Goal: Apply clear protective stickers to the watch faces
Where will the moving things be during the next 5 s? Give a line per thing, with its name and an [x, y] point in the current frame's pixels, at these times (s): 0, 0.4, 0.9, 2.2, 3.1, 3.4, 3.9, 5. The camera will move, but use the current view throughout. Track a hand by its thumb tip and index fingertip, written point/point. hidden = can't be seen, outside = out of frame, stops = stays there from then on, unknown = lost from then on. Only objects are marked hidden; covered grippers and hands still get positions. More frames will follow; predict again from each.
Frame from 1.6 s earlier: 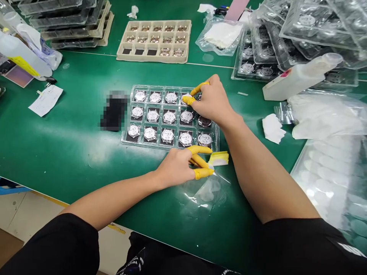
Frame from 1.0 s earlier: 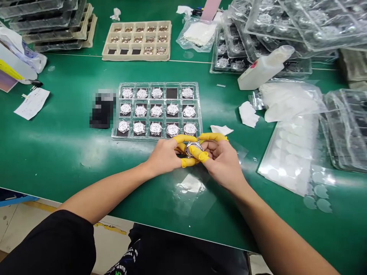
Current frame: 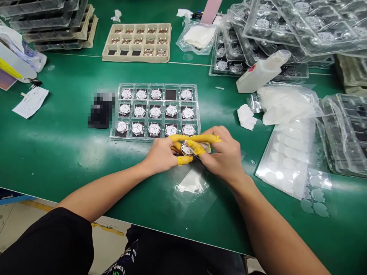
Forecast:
silver watch case: [187, 148] [187, 150] [190, 148] [190, 151] [189, 152] [188, 152] [190, 152] [185, 141]
small white wiping cloth: [217, 131] [217, 131] [218, 129] [218, 129] [218, 129] [218, 129] [216, 129] [231, 124]
yellow and white scraper card: [206, 147] [206, 147] [206, 147] [206, 147] [206, 147] [206, 147] [206, 147] [189, 174]
clear sticker sheet: [192, 176] [191, 180] [196, 177] [196, 173] [192, 177] [191, 178] [196, 176] [197, 148]
left hand: [191, 162]/[191, 141] [191, 163]/[192, 142] [195, 161]/[193, 139] [193, 165]/[194, 144] [193, 165]/[194, 146] [193, 166]/[194, 146] [193, 165]/[193, 145] [194, 156]/[186, 133]
right hand: [194, 146]/[191, 148] [190, 148]/[188, 149] [199, 155]/[197, 147] [203, 147]/[201, 149] [194, 149]/[195, 153] [194, 149]/[194, 152] [215, 136]/[218, 136] [203, 179]/[190, 176]

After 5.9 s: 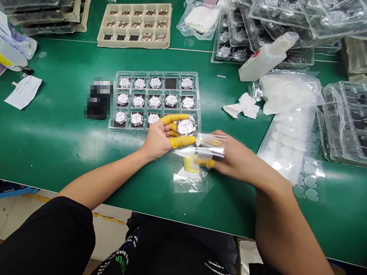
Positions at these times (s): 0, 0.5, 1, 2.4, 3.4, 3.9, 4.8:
silver watch case: [186, 127] [186, 134] [189, 140] [188, 141] [188, 141] [193, 142] [178, 105]
yellow and white scraper card: [192, 163] [252, 127] [204, 141] [195, 146] [202, 140] hidden hidden
clear sticker sheet: [202, 145] [193, 155] [192, 164] [189, 168] [189, 167] [189, 168] [192, 165]
left hand: [196, 143]/[187, 119] [191, 146]/[188, 126] [191, 153]/[193, 133] [187, 153]/[192, 136] [190, 154]/[194, 133] [192, 155]/[197, 135] [196, 151]/[196, 139]
right hand: [201, 159]/[199, 157] [232, 130]/[238, 127] [210, 138]/[202, 139] [202, 142]/[192, 148] [196, 137]/[207, 147] [205, 137]/[206, 135] [159, 83]/[164, 82]

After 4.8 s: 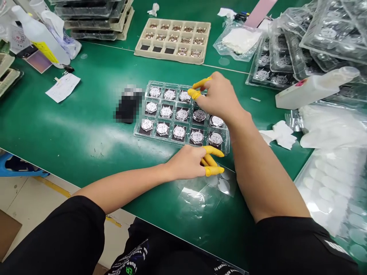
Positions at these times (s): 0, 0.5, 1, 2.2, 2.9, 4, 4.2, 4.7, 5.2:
silver watch case: [208, 119] [203, 96] stops
silver watch case: [185, 96] [185, 96] [185, 96] [221, 163] [216, 160] stops
small white wiping cloth: [267, 136] [267, 136] [267, 136] [267, 136] [279, 129] [294, 124] [235, 171] [240, 174] [245, 172]
clear sticker sheet: [215, 186] [214, 185] [216, 178] [213, 192] [215, 186] [214, 185] [210, 192] [210, 191] [214, 188]
left hand: [223, 173]/[222, 158] [221, 172]/[222, 159] [213, 167]/[222, 159] [220, 178]/[221, 154] [216, 174]/[220, 153] stops
right hand: [190, 94]/[195, 94] [203, 91]/[200, 86] [226, 84]/[223, 81] [219, 167]/[228, 150] [265, 128]/[263, 127] [308, 114]/[300, 113] [225, 166]/[222, 164] [223, 163]/[223, 163] [223, 162]/[224, 163]

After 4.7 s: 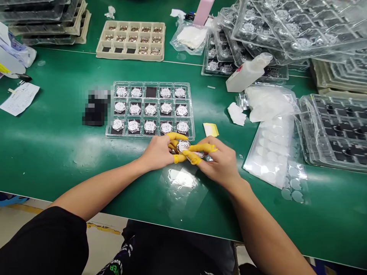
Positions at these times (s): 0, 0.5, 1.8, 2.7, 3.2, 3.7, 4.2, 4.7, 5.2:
small white wiping cloth: [198, 154] [201, 152] [212, 143] [203, 140] stops
clear sticker sheet: [183, 176] [186, 172] [188, 168] [190, 171] [186, 169] [186, 172] [185, 172] [187, 170] [189, 169]
right hand: [187, 148]/[188, 148] [187, 147]/[189, 148] [198, 139]/[200, 138] [200, 151]/[199, 149] [195, 147]/[196, 146] [186, 149]/[188, 146] [186, 148]/[187, 147] [202, 139]/[201, 138] [204, 131]/[217, 127]

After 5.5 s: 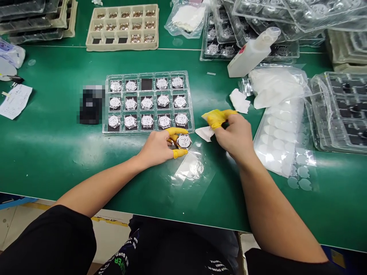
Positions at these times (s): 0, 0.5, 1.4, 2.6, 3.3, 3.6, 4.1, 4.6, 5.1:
silver watch case: [183, 141] [181, 140] [183, 140] [180, 139] [190, 138] [178, 124] [161, 103] [146, 84] [146, 84]
silver watch case: [131, 86] [131, 86] [131, 86] [131, 86] [131, 86] [131, 86] [131, 89] [182, 138] [184, 142]
yellow and white scraper card: [213, 118] [187, 141] [197, 129] [191, 139] hidden hidden hidden hidden [222, 124]
clear sticker sheet: [189, 164] [183, 164] [187, 164] [186, 166] [199, 158] [196, 159] [193, 165] [186, 163] [189, 160]
left hand: [185, 153]/[187, 133] [180, 151]/[187, 134] [184, 152]/[186, 133] [183, 152]/[185, 133] [189, 153]/[190, 126] [191, 154]/[189, 132] [188, 155]/[186, 133] [190, 153]/[187, 129] [186, 154]/[186, 134]
right hand: [210, 122]/[219, 126] [201, 143]/[190, 146] [206, 131]/[199, 130] [190, 140]/[196, 144] [186, 137]/[192, 130] unknown

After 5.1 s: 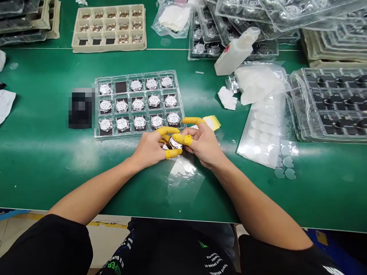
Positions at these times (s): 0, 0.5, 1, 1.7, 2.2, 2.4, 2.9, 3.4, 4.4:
small white wiping cloth: [195, 128] [195, 132] [185, 139] [185, 142] [193, 140] [190, 131] [196, 125] stops
right hand: [172, 139]/[180, 124] [197, 128]/[196, 127] [176, 137]/[177, 137] [177, 139]/[176, 138] [177, 138]/[176, 137] [184, 130]/[183, 128] [186, 139]/[183, 135] [187, 138]/[184, 138] [199, 122]/[202, 132]

